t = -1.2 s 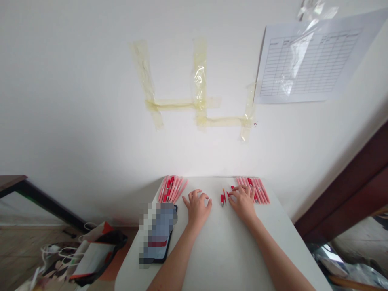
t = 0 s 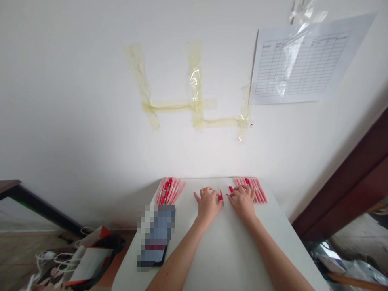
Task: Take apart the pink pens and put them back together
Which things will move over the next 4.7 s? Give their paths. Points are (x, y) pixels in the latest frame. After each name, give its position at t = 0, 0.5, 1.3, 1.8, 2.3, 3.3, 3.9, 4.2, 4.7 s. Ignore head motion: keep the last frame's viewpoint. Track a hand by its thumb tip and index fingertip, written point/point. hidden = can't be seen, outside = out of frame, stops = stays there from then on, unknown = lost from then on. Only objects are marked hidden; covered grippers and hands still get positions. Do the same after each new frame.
small red pen plunger: (228, 195) (238, 190) (247, 188) (243, 188) (244, 188) (228, 196) stops
left hand: (221, 202)/(219, 197) (225, 197)/(225, 194) (234, 196)/(232, 193) (231, 197)/(227, 195) (230, 202)/(226, 201) (222, 196)/(222, 195) (224, 197)/(225, 197) stops
right hand: (231, 195)/(231, 197) (237, 190)/(238, 191) (246, 188)/(246, 188) (242, 189)/(242, 188) (242, 189)/(242, 189) (231, 196)/(231, 196) stops

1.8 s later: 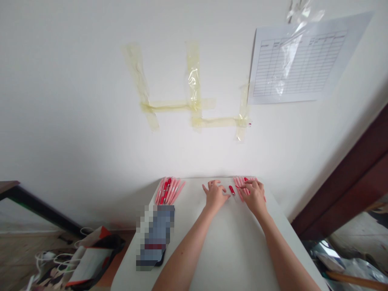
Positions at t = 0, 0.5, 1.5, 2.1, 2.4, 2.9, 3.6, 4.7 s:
pen top section with red clip: (232, 190) (232, 190) (232, 190) (232, 190) (232, 190) (232, 190) (233, 193) (219, 195)
small red pen plunger: (242, 188) (243, 188) (227, 195) (226, 197) (227, 197) (229, 196) (250, 186) (233, 190)
left hand: (230, 197)/(227, 195) (229, 201)/(225, 201) (221, 195)/(222, 195) (224, 197)/(224, 197) (224, 197)/(224, 196) (226, 197)/(226, 196) (231, 195)/(236, 194) (222, 196)/(223, 194)
right hand: (241, 188)/(241, 188) (241, 188)/(241, 188) (230, 196)/(230, 196) (229, 197)/(228, 196) (228, 197)/(226, 195) (229, 197)/(228, 196) (247, 187)/(248, 186) (236, 192)/(235, 192)

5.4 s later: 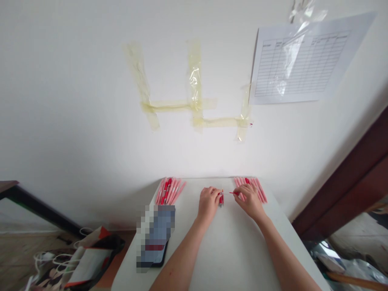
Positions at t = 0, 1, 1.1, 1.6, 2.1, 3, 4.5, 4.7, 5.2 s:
pen top section with red clip: (219, 193) (220, 195) (220, 195) (222, 194) (229, 189) stops
right hand: (236, 195)/(235, 195) (232, 194)/(229, 188) (232, 195)/(229, 188) (231, 195)/(228, 192) (238, 194)/(237, 192) (233, 196)/(232, 192) (229, 193)/(226, 195) (231, 191)/(228, 192) (233, 192)/(230, 193)

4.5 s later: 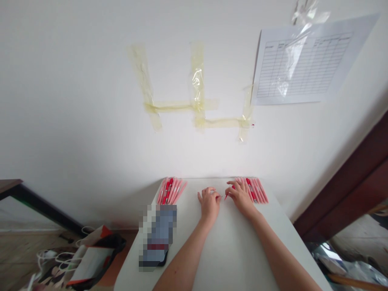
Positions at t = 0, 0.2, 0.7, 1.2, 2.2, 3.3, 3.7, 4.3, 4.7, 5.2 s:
thin red ink refill: (227, 196) (228, 193) (227, 195) (226, 196) (230, 192) (228, 193) (227, 195) (227, 194) (224, 192) (221, 188)
left hand: (219, 198)/(220, 199) (219, 198)/(221, 199) (219, 198)/(221, 199) (220, 198)/(222, 199) (219, 200)/(218, 199) (217, 197)/(219, 194) (220, 197)/(221, 195) (220, 198)/(222, 196) (215, 196)/(219, 193) (213, 195)/(217, 190)
right hand: (230, 194)/(227, 195) (232, 192)/(229, 192) (234, 192)/(232, 193) (232, 194)/(229, 195) (237, 192)/(232, 192) (234, 193)/(230, 193) (231, 195)/(227, 191) (232, 194)/(229, 194) (239, 191)/(235, 184) (238, 196)/(231, 195)

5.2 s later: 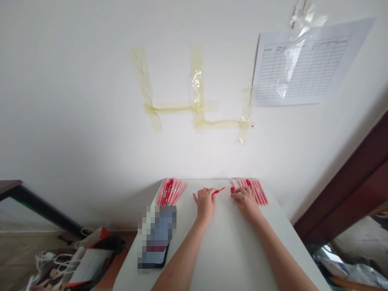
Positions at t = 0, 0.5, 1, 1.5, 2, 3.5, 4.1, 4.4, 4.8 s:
right hand: (238, 197)/(231, 197) (235, 198)/(227, 196) (235, 194)/(230, 191) (239, 191)/(234, 188) (236, 193)/(232, 190) (233, 196)/(230, 197) (231, 196)/(228, 197) (232, 196)/(230, 198) (231, 197)/(229, 194)

